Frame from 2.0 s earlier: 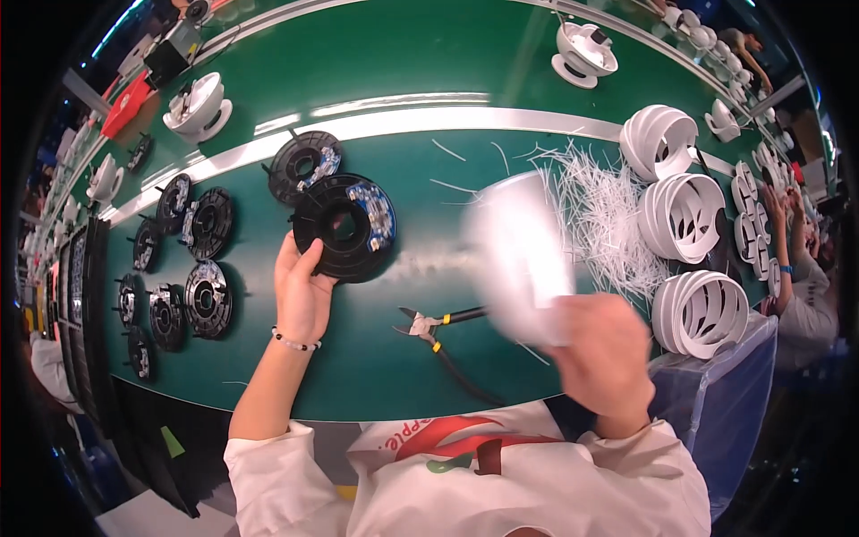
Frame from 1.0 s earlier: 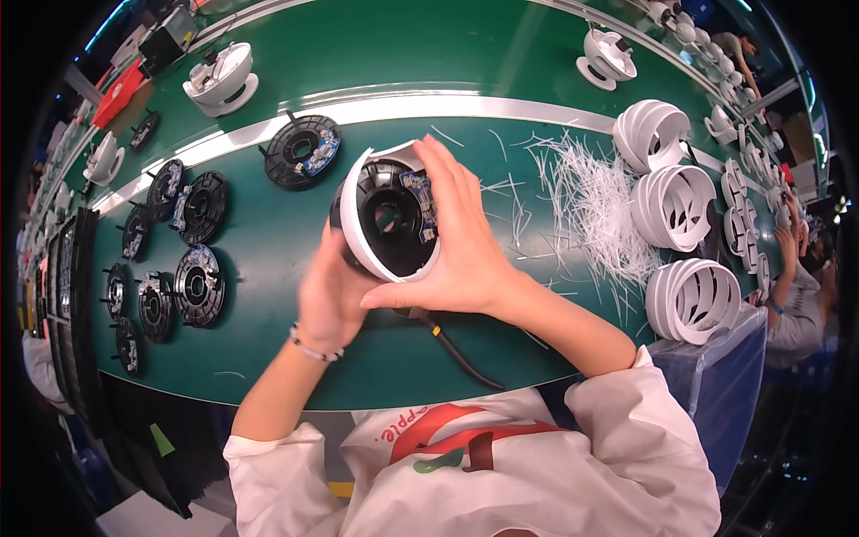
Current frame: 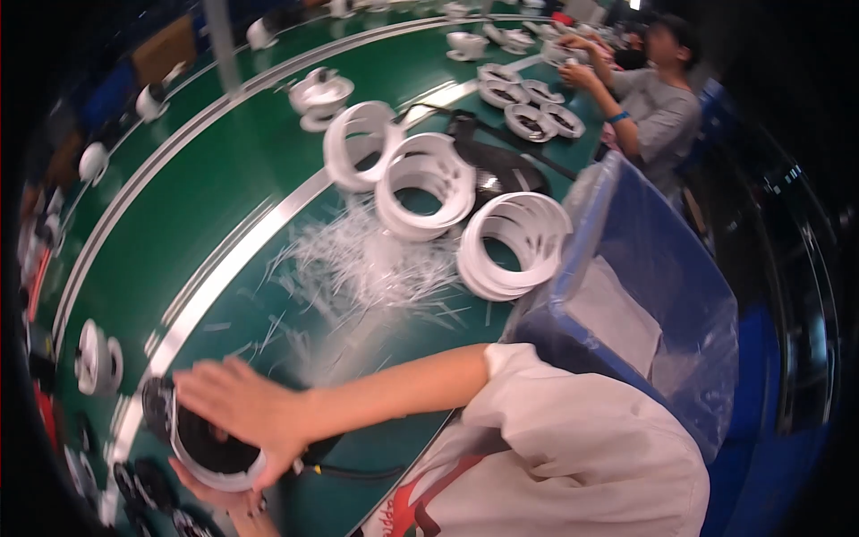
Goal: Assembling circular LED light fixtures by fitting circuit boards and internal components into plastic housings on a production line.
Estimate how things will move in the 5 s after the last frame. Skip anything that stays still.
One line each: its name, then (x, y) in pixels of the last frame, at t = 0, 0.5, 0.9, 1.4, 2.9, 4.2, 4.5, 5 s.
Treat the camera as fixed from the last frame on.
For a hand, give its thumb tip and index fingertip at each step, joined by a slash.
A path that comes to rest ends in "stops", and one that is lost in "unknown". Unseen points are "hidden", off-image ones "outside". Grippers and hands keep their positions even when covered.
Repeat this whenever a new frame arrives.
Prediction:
black disc with circuit board: (215, 440) (206, 394) (210, 254) (165, 286) stops
white plastic ring cover: (217, 446) (207, 395) (212, 254) (166, 288) stops
black disc with circuit board: (157, 403) (157, 403) (157, 403) (157, 403) (199, 378) (233, 422) (236, 423) (233, 394)
white plastic ring cover: (521, 239) (521, 239) (521, 239) (522, 242) (311, 429) (238, 417) (236, 422) (233, 394)
left hand: (170, 457)/(183, 409) (206, 369)/(226, 321) (165, 255)/(183, 241) (138, 314)/(135, 307) (188, 386)/(179, 373) (191, 400)/(221, 373) (182, 398)/(229, 361) (188, 384)/(219, 346)
right hand: (262, 480)/(184, 387) (263, 408)/(246, 269) (418, 286)/(432, 259) (483, 201)/(500, 194) (338, 469)/(279, 395) (276, 476)/(223, 338) (279, 466)/(215, 356) (269, 446)/(236, 331)

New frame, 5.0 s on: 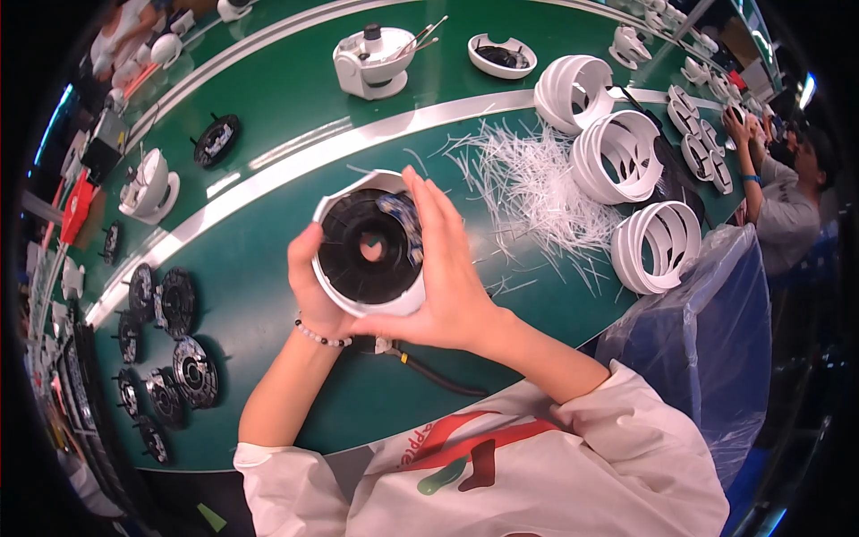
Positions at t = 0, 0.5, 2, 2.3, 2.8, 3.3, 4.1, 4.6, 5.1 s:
black disc with circuit board: (370, 247) (273, 131) (409, 69) (409, 69) (409, 69) (409, 69) (409, 69) (409, 69) (486, 58)
white plastic ring cover: (372, 247) (275, 130) (411, 68) (411, 68) (411, 68) (411, 68) (411, 68) (411, 68) (487, 58)
black and yellow cutting pliers: (397, 350) (397, 350) (524, 139) (530, 136) (531, 161) (561, 156) (552, 169) (578, 147) (589, 143)
white dome housing with wires: (374, 60) (374, 60) (583, 47) (633, 60) (523, 7) (621, 36) stops
black disc with circuit board: (216, 140) (216, 140) (216, 140) (216, 140) (216, 140) (216, 140) (240, 243) (209, 286) (209, 286)
left hand: (302, 214)/(365, 192) (235, 125)/(247, 125) (471, 82)/(443, 35) (482, 84)/(460, 31) (460, 17)/(440, 29) (416, 19)/(394, 5) (255, 265)/(240, 251) (399, 113)/(412, 78) (457, 82)/(463, 72)
right hand: (365, 325)/(422, 182) (445, 396)/(423, 321) (511, 201)/(529, 157) (527, 194)/(524, 160) (521, 250)/(533, 161) (556, 239)/(542, 161) (551, 255)/(535, 171) (573, 227)/(551, 156) (586, 219)/(564, 153)

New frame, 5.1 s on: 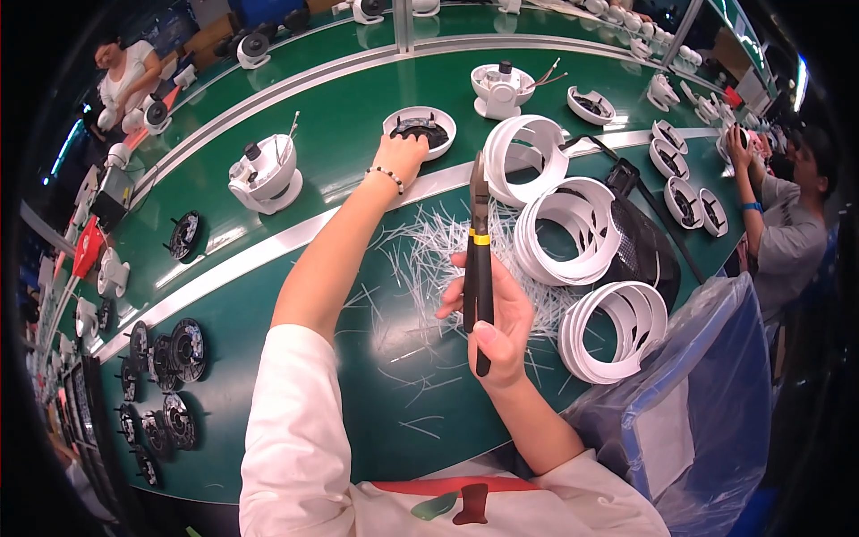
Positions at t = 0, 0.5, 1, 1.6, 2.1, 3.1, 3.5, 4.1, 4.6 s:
black disc with circuit board: (420, 133) (537, 108) stops
white plastic ring cover: (420, 133) (546, 112) stops
black and yellow cutting pliers: (479, 239) (474, 236) (387, 269) (394, 260) (387, 267) (386, 329) (341, 403) (328, 411) (328, 411)
white dome housing with wires: (264, 173) (264, 173) (302, 166) (303, 213) (286, 225) (336, 127) (405, 117) stops
black disc with circuit board: (185, 235) (185, 235) (185, 235) (185, 235) (185, 235) (185, 235) (185, 235) (260, 221) (280, 271)
white plastic ring cover: hidden hidden hidden hidden hidden (572, 230) (572, 230) (572, 230) (593, 246)
left hand: (410, 155)/(417, 143) (280, 161)/(234, 134) (298, 195)/(281, 167) (293, 219)/(291, 176) (287, 222)/(288, 180) (340, 148)/(313, 134) (291, 147)/(261, 153) (233, 208)/(230, 197) (257, 238)/(254, 225)
right hand: (474, 326)/(475, 242) (484, 321)/(461, 252) (441, 322)/(396, 283) (434, 291)/(405, 279) (427, 304)/(402, 284) (461, 372)/(388, 327) (414, 431)/(361, 377) (481, 342)/(519, 288) (597, 282)/(609, 292)

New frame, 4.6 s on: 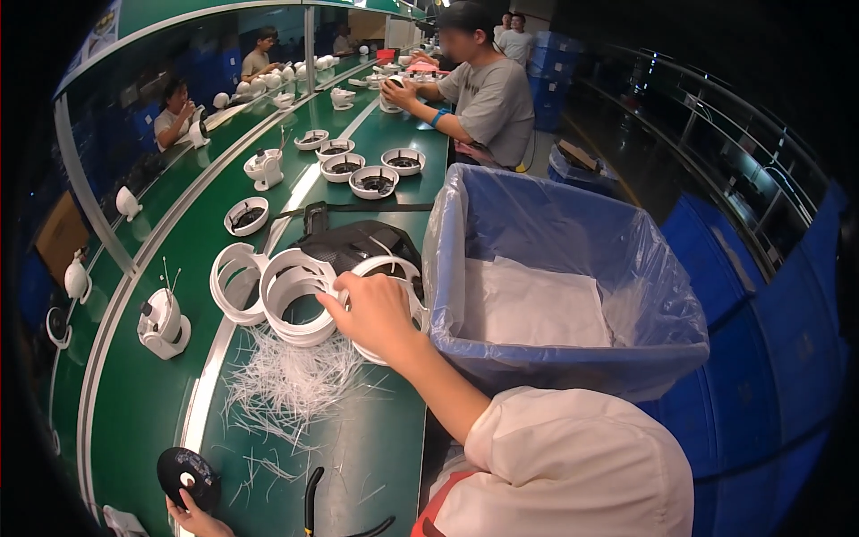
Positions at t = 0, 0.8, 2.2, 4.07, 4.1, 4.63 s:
black disc with circuit board: (188, 479) (176, 517) (227, 495) (147, 350) stops
white plastic ring cover: (299, 287) (296, 531) (236, 483) (148, 352) stops
white dome housing with wires: (123, 522) (123, 522) (123, 522) (124, 430) stops
left hand: (176, 490)/(167, 484) (179, 501)/(173, 490) (195, 487)/(202, 460) (121, 446)/(129, 440) (124, 446)/(128, 439) (149, 463)/(134, 445)
right hand: (320, 302)/(339, 296) outside/(264, 514) (268, 523)/(191, 448) (355, 529)/(307, 502) (356, 535)/(305, 505) (376, 518)/(313, 511)

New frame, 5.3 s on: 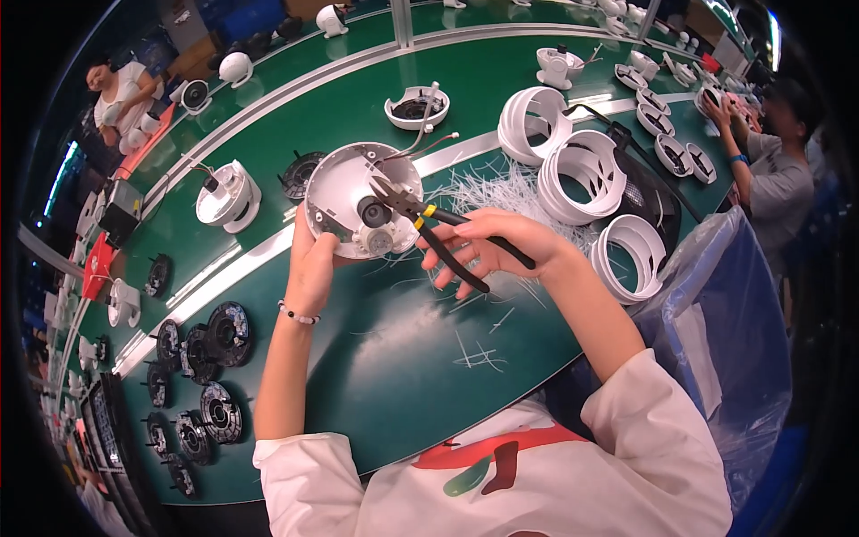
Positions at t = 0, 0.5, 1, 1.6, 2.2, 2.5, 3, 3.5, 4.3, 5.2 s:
black and yellow cutting pliers: (424, 216) (426, 205) (451, 240) (466, 332) (482, 316) (483, 325) (473, 267) (485, 216) (470, 209) (485, 200)
white dome housing with wires: (364, 200) (364, 220) (331, 199) (422, 92) (546, 64) stops
black disc with circuit board: (302, 176) (302, 176) (302, 176) (302, 176) (357, 155) (286, 296) (253, 386) stops
white dome housing with wires: (227, 196) (227, 196) (227, 196) (227, 196) (227, 196) (227, 196) (314, 136) (369, 137) (446, 183) (449, 177)
left hand: (332, 240)/(326, 193) (329, 249)/(331, 197) (315, 234)/(307, 193) (409, 105)/(412, 103) (373, 144)/(355, 127) (282, 282)/(283, 255) (325, 143)/(338, 157) (350, 185)/(354, 171) (390, 240)/(382, 199) (400, 226)/(398, 194)
right hand: (455, 225)/(426, 244) (454, 214)/(424, 239) (476, 255)/(449, 272) (502, 347)/(461, 339) (518, 330)/(472, 322) (521, 339)/(469, 331) (512, 288)/(463, 291) (522, 233)/(462, 249) (501, 220)/(448, 245) (506, 207)/(466, 232)

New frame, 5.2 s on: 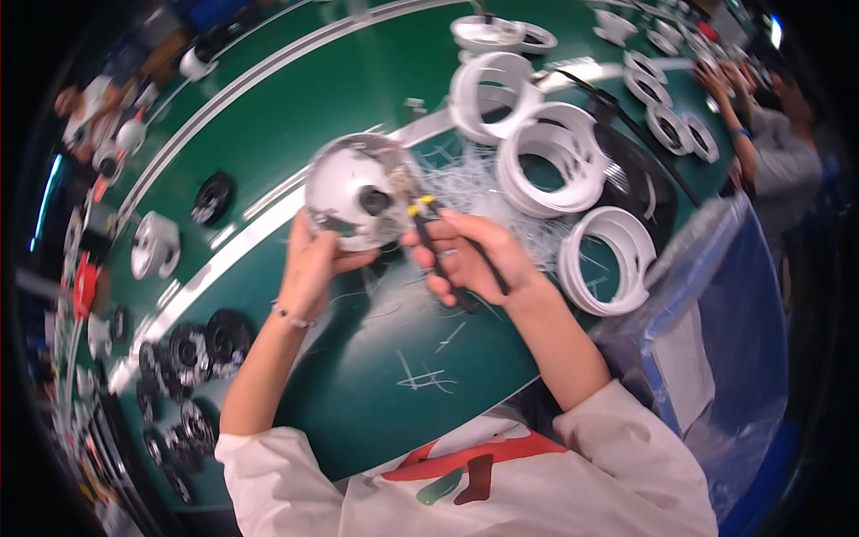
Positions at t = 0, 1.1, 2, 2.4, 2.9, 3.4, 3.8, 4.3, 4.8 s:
black and yellow cutting pliers: (420, 204) (410, 217) (419, 229) (429, 216) (388, 255) (403, 240) (405, 266) (415, 289) (435, 269)
white dome housing with wires: (362, 191) (297, 101) stops
white dome housing with wires: (156, 246) (156, 246) (156, 246) (161, 233) (200, 277) (298, 276) (244, 210) (210, 182) (215, 182)
black disc with circuit board: (119, 324) (119, 324) (119, 324) (119, 324) (119, 324) (119, 324) (119, 324) (119, 324) (158, 276)
left hand: (337, 235)/(336, 196) (277, 129)/(278, 144) (201, 258)/(208, 263) (209, 204)/(207, 192) (280, 272)/(264, 209) (308, 289)/(298, 213) (287, 217)/(265, 175) (242, 163)/(252, 158) (189, 253)/(186, 252)
right hand: (448, 210)/(405, 240) (447, 229)/(399, 255) (460, 239)/(404, 269) (474, 222)/(419, 245) (427, 262)/(381, 290) (434, 250)/(397, 280) (449, 291)/(393, 296) (468, 317)/(404, 311) (483, 293)/(420, 289)

